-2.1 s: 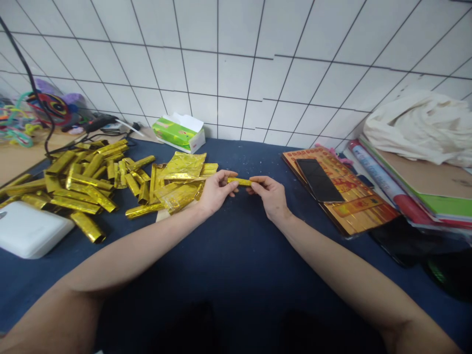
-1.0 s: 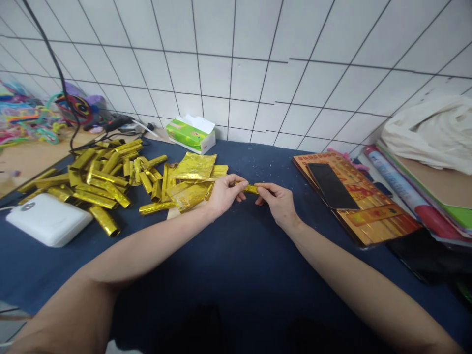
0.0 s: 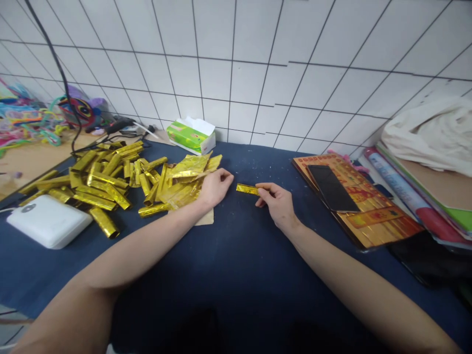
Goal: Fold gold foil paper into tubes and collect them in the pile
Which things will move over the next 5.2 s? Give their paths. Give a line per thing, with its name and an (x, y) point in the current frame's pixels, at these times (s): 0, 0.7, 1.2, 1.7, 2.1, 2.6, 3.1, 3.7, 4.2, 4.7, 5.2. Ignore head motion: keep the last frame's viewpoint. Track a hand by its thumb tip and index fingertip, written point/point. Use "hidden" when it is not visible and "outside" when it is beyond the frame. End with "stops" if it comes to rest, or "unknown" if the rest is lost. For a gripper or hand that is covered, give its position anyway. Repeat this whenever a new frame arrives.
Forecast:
small gold foil tube: (249, 189) (254, 187) (263, 155) (260, 153) stops
gold foil sheet with tan back: (192, 167) (192, 167) (192, 167) (192, 167) (187, 163) (245, 179) (269, 188) (226, 176) (187, 188) stops
gold foil sheet with tan back: (181, 194) (181, 194) (181, 194) (181, 194) (181, 194) (181, 194) (181, 194) (181, 194) (181, 194) (174, 164) (268, 180)
left hand: (232, 177)/(232, 181) (246, 189)/(244, 176) (243, 186)/(246, 185) (244, 190)/(249, 193) (245, 192)/(251, 180) (246, 187)/(253, 174) (247, 187)/(243, 194) (273, 245)/(263, 238) (266, 244)/(278, 237) unknown
right hand: (258, 189)/(255, 187) (259, 191)/(256, 184) (269, 157)/(268, 152) (266, 155)/(270, 148) (206, 167)/(197, 156) (277, 189)/(259, 188) (285, 192)/(282, 187) (243, 172)/(243, 172) (169, 216)/(175, 192) (213, 150)/(210, 152) (293, 178)/(292, 178)

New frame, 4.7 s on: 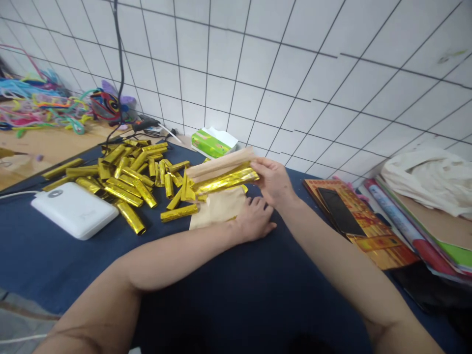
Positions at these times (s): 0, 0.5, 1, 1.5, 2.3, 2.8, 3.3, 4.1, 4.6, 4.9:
gold foil sheet with tan back: (222, 172) (288, 197) (284, 203) (279, 205) (278, 201) stops
right hand: (251, 163)/(247, 165) (310, 198)/(308, 198) (302, 212)/(306, 199) (287, 224)/(282, 220) (288, 215)/(283, 217) (287, 215)/(283, 216) (286, 214)/(283, 217) (285, 213)/(281, 216) (286, 212)/(283, 214) (294, 209)/(289, 210)

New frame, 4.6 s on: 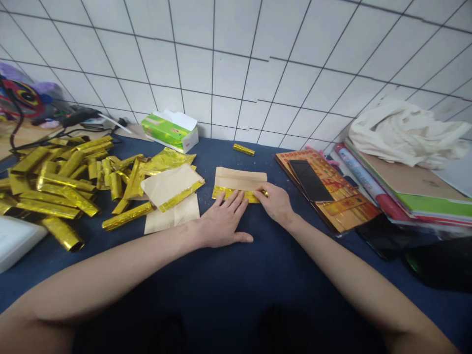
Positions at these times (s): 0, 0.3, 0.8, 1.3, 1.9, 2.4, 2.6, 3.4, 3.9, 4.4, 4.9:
gold foil sheet with tan back: (240, 185) (239, 185) (232, 183) (234, 184) (235, 183) (238, 185) (238, 185) (237, 185) (238, 184) (248, 195) (245, 195)
left hand: (255, 239)/(249, 201) (256, 239)/(248, 201) (256, 235)/(242, 197) (255, 235)/(243, 199) (254, 236)/(244, 198) (251, 227)/(239, 194) (252, 225)/(239, 193) (252, 230)/(239, 193) (238, 224)/(228, 189) (238, 206)/(229, 180) (240, 215)/(234, 208)
right hand: (257, 192)/(255, 194) (263, 187)/(260, 189) (247, 211)/(242, 196) (262, 184)/(259, 178) (264, 183)/(259, 186) (264, 189)/(263, 194) (258, 195)/(257, 188) (240, 222)/(239, 199) (239, 228)/(243, 203) (226, 269)/(234, 229) (228, 266)/(233, 228)

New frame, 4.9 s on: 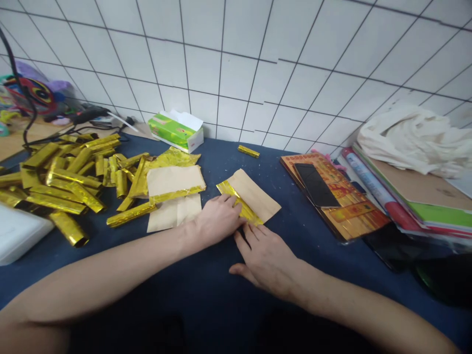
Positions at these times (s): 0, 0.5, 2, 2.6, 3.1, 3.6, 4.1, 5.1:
gold foil sheet with tan back: (249, 198) (251, 199) (250, 200) (248, 206) (249, 210) (248, 212) (245, 210) (245, 210)
left hand: (243, 217)/(238, 210) (243, 215)/(240, 194) (234, 207)/(240, 197) (235, 221)/(245, 196) (237, 238)/(247, 195) (234, 234)/(246, 200) (246, 243)/(237, 204) (236, 242)/(239, 201)
right hand: (229, 269)/(236, 230) (232, 259)/(235, 234) (227, 264)/(230, 223) (229, 292)/(226, 245) (242, 185)/(242, 181) (243, 183)/(246, 186) (247, 196)/(245, 191) (260, 233)/(251, 206)

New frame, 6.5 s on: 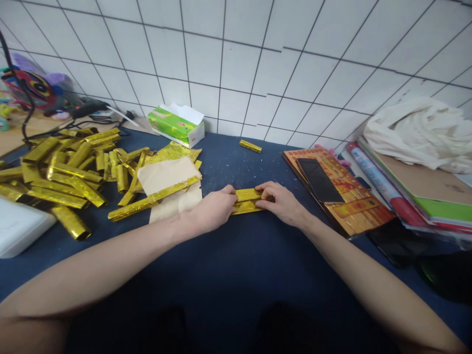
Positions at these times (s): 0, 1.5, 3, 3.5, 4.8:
left hand: (234, 206)/(235, 207) (260, 266)/(250, 208) unknown
right hand: (257, 202)/(265, 205) (256, 207)/(249, 197) (245, 224)/(247, 198) (248, 233)/(247, 202) (259, 204)/(252, 198)

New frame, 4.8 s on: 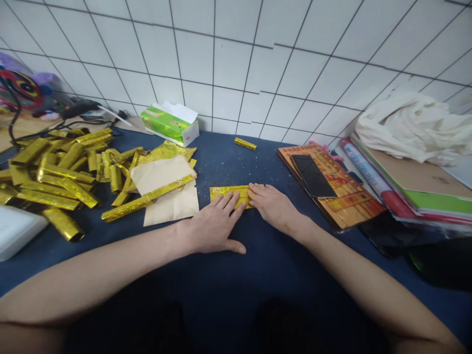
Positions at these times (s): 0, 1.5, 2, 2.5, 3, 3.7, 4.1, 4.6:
left hand: (246, 251)/(245, 203) (211, 215)/(215, 210) (210, 204)/(213, 208) (218, 203)/(232, 191) (231, 215)/(240, 210) (228, 211)/(241, 203) (237, 218)/(242, 202) (238, 214)/(240, 202)
right hand: (253, 201)/(247, 195) (254, 218)/(251, 198) (264, 209)/(254, 202) (255, 219)/(249, 216) (243, 232)/(243, 227) (245, 207)/(234, 193) (247, 207)/(234, 192) (252, 195)/(233, 191)

